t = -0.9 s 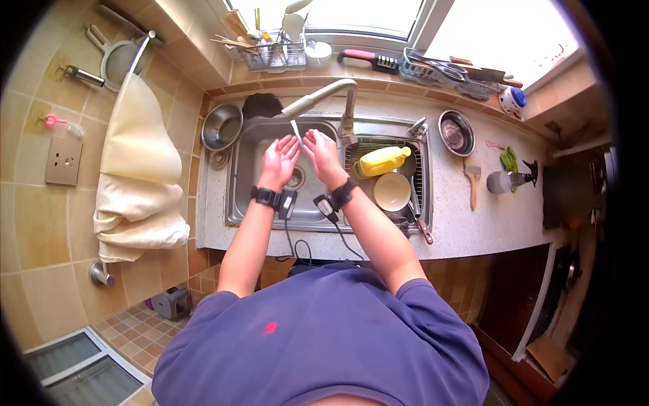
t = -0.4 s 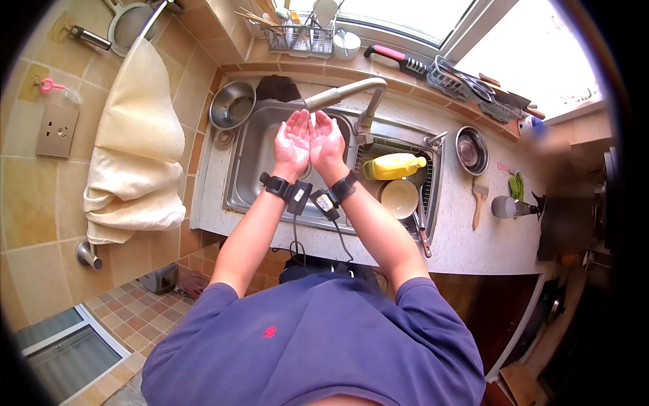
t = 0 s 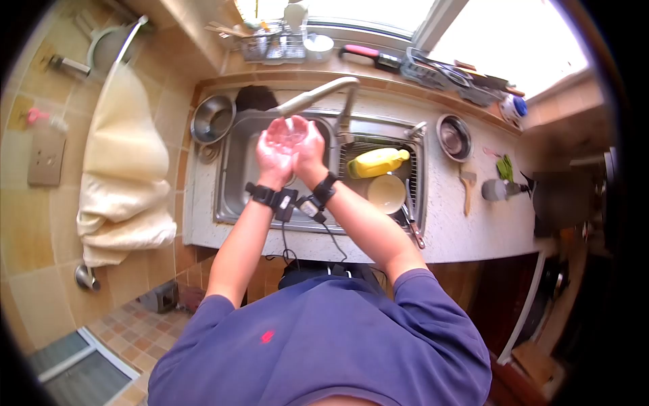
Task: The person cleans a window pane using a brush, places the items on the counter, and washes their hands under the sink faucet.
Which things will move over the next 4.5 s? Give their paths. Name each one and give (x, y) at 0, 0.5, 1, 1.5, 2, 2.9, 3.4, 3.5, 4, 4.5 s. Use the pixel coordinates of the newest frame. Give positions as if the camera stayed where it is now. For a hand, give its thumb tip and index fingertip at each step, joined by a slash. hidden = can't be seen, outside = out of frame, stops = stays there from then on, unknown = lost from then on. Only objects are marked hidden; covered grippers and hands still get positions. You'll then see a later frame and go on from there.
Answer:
metal faucet handle: (343, 139) (343, 139) (343, 139) (343, 139) (343, 139) (343, 139) (339, 132) (341, 133) (333, 153) (332, 226)
left hand: (263, 131)/(276, 120) (348, 152)/(366, 149) (443, 185)/(455, 187) (518, 71)/(515, 64) (497, 125)/(494, 127) (275, 132)/(285, 130) (287, 136)/(295, 137) (277, 154)/(282, 153) (288, 189)/(285, 185) (246, 293)/(262, 294)
right hand: (314, 121)/(295, 117) (396, 161)/(384, 151) (470, 203)/(464, 193) (530, 85)/(520, 74) (501, 138)/(492, 129) (282, 124)/(277, 124) (333, 147)/(334, 148) (335, 148)/(336, 148) (327, 165)/(329, 167) (310, 256)/(303, 246)

